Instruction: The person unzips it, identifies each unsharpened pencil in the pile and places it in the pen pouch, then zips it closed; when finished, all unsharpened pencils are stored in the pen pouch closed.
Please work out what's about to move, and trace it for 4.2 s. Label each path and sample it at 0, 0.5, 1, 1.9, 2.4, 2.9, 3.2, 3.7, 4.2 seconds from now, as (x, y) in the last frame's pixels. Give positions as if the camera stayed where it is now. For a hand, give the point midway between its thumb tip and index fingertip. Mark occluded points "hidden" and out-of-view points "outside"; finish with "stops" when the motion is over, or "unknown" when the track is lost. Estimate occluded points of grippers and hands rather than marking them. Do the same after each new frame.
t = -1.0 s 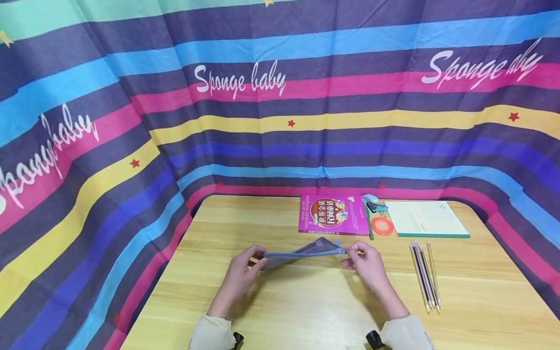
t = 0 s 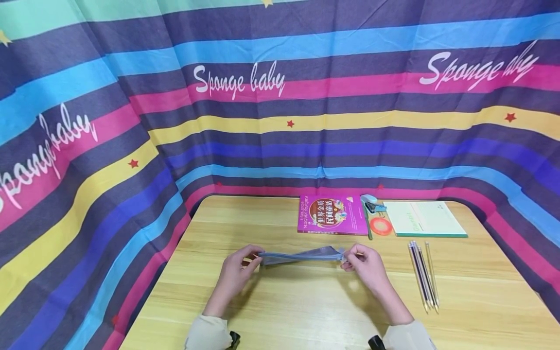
left hand: (261, 259) (260, 263) (260, 268) (261, 270) stops
right hand: (348, 261) (347, 263) (346, 268) (342, 276) stops

